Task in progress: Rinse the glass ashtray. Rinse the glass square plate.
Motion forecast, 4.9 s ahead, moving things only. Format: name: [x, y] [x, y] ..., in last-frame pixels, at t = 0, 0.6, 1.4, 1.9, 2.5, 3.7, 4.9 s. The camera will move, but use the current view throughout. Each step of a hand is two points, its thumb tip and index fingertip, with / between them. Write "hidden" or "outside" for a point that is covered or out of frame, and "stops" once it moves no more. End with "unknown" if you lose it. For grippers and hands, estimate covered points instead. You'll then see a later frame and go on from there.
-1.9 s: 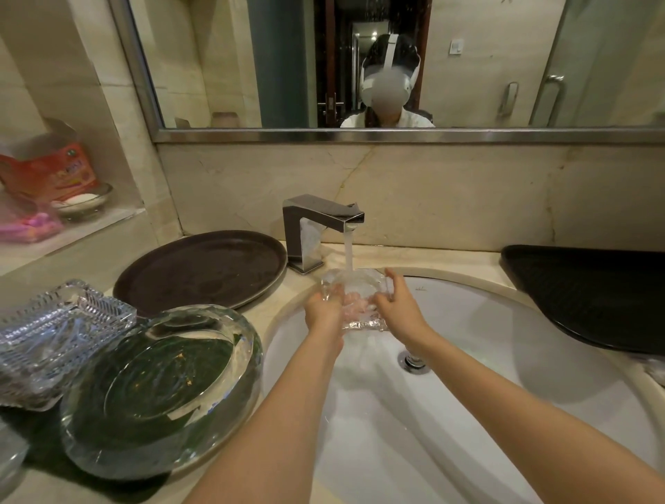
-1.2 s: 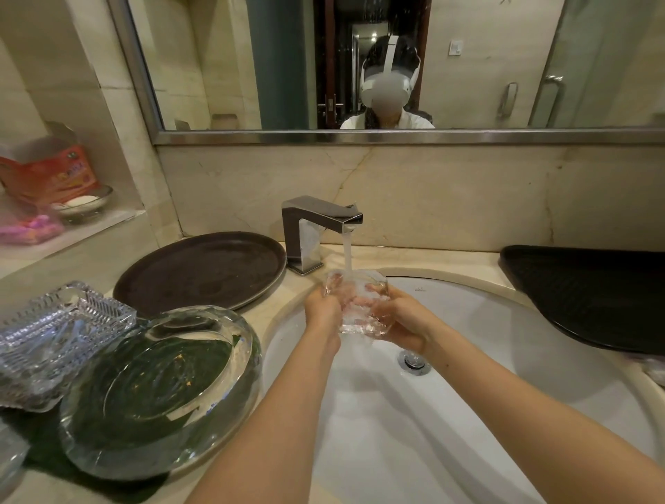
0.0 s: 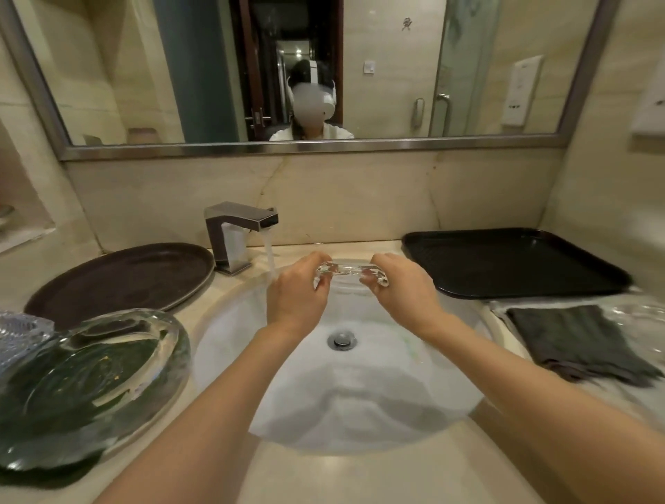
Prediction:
clear glass ashtray: [350, 273] [595, 288] outside outside hidden hidden hidden
ribbed square glass plate: [18, 335] [18, 335] [18, 335] [18, 335] [18, 335] [3, 281] [289, 298]
left hand: [326, 265]/[328, 255] [541, 271]/[539, 276] [648, 322]/[626, 316] [512, 277]/[500, 272] [179, 295]/[177, 288] outside [270, 312]/[276, 297]
right hand: [361, 274]/[372, 274] [587, 279]/[595, 280] outside [510, 278]/[497, 270] [176, 298]/[177, 304] [38, 253]/[50, 273] [305, 300]/[299, 294]

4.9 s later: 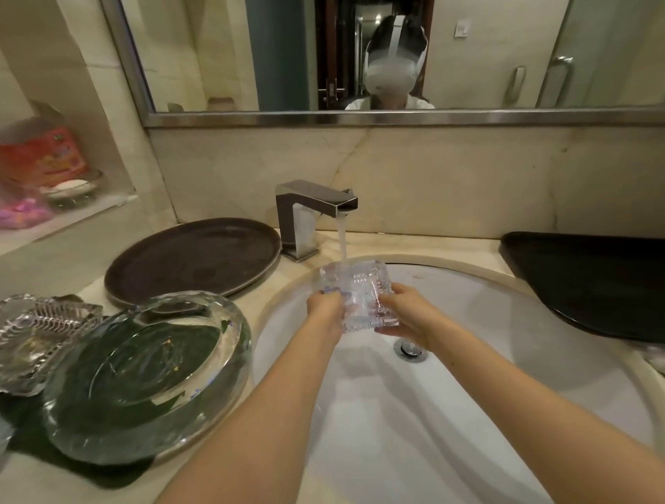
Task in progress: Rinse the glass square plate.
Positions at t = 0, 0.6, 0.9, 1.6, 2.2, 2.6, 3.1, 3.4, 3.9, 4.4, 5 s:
left hand: [336, 308]/[343, 292] [342, 270]/[354, 293] [333, 267]/[347, 290] [345, 267]/[357, 277] [327, 256]/[348, 283] [333, 254]/[350, 276] [330, 252]/[345, 273] [321, 267]/[342, 278] [364, 272]/[358, 284] [340, 262]/[347, 284] [342, 263]/[341, 274]
right hand: [377, 301]/[370, 292] [342, 314]/[335, 305] [336, 320]/[349, 302] [346, 321]/[350, 305] [381, 274]/[372, 277] [339, 292]/[337, 258] [358, 273]/[366, 259] [355, 279]/[362, 282] [358, 274]/[364, 255] [378, 277]/[369, 288] [367, 269]/[372, 285]

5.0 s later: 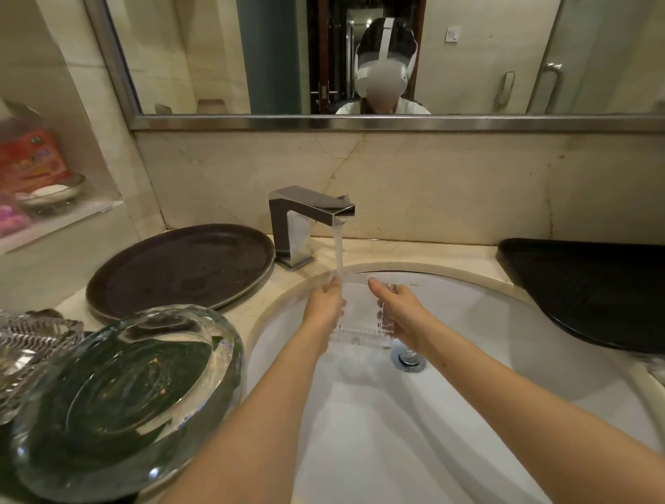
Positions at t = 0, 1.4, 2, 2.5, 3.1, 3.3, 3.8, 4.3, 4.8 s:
ribbed square glass plate: [362, 312] [356, 313] [348, 311] [357, 300] [351, 309] [351, 304] [352, 311] [349, 302] [360, 313]
left hand: [339, 272]/[337, 283] [346, 267]/[345, 280] [338, 271]/[337, 288] [350, 302]/[343, 286] [355, 270]/[329, 289] [340, 274]/[338, 279] [344, 278]/[351, 278] [315, 274]/[343, 285] [333, 288]/[346, 307]
right hand: [364, 278]/[369, 293] [342, 264]/[336, 269] [349, 268]/[351, 271] [362, 276]/[369, 269] [348, 277]/[356, 276] [362, 269]/[358, 271] [346, 263]/[355, 268] [361, 274]/[356, 295] [368, 344]/[374, 329]

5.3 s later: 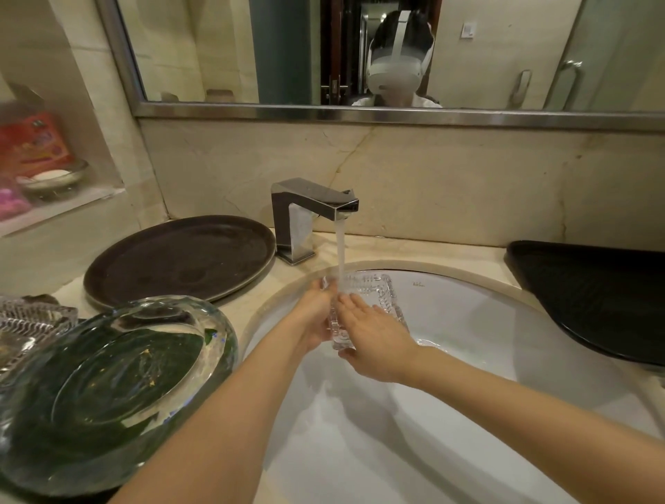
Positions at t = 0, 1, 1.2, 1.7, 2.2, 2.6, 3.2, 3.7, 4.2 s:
ribbed square glass plate: [364, 307] [366, 301] [354, 302] [362, 298] [356, 302] [347, 307] [358, 302] stops
left hand: [336, 282]/[338, 275] [346, 287]/[344, 280] [330, 276]/[330, 293] [345, 310]/[345, 286] [345, 272]/[335, 255] [332, 263]/[336, 273] [329, 273]/[336, 268] [330, 280]/[332, 277] [334, 281]/[332, 279]
right hand: [337, 345]/[333, 291] [381, 309]/[375, 297] [366, 325]/[363, 299] [378, 322]/[374, 293] [377, 305]/[365, 288] [377, 309]/[358, 273] [379, 296]/[373, 261] [389, 303]/[368, 255] [388, 302]/[369, 255]

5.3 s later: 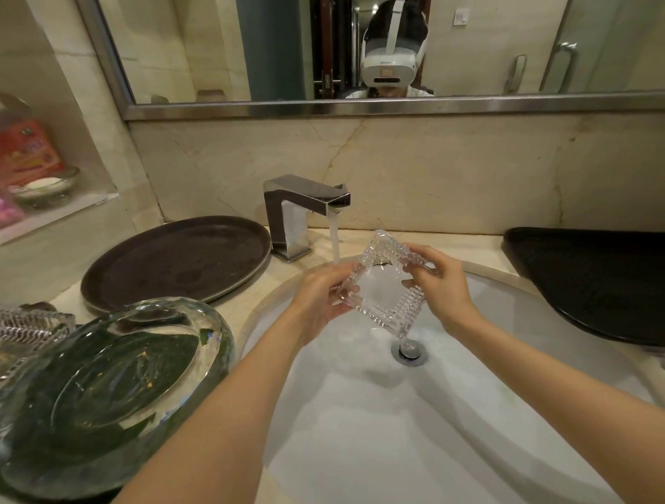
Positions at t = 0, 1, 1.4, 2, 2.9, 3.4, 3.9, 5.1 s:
ribbed square glass plate: [382, 285] [403, 271] [390, 274] [367, 287] [367, 283] [368, 283] [365, 291] [359, 301]
left hand: [351, 271]/[361, 268] [372, 271]/[374, 256] [356, 268]/[366, 255] [334, 267]/[331, 277] [323, 274]/[335, 266] [336, 274]/[334, 267] [346, 300]/[359, 313] [356, 275]/[362, 296]
right hand: [405, 263]/[399, 240] [403, 239]/[413, 228] [400, 244]/[402, 229] [385, 270]/[377, 263] [392, 264]/[387, 242] [394, 262]/[366, 251] [374, 264]/[366, 253] [360, 292]/[344, 286]

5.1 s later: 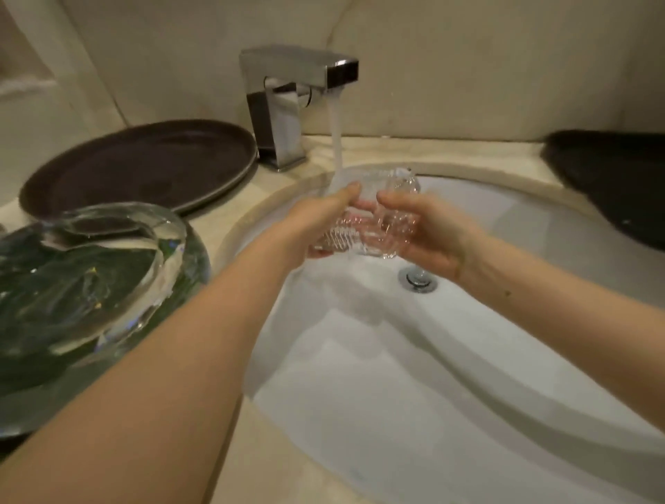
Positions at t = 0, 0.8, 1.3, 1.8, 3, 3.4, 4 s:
ribbed square glass plate: [366, 215] [354, 212] [348, 209] [369, 213] [349, 219] [355, 210] [353, 202]
left hand: [363, 183]/[369, 210] [356, 166]/[338, 173] [299, 172]/[336, 198] [340, 166]/[355, 175] [341, 175]/[362, 223] [337, 167]/[371, 198] [324, 200]/[340, 195]
right hand: [367, 202]/[348, 197] [369, 151]/[370, 193] [372, 192]/[358, 192] [405, 182]/[379, 202] [362, 198]/[346, 188] [357, 211]/[345, 179] [322, 259]/[318, 200]

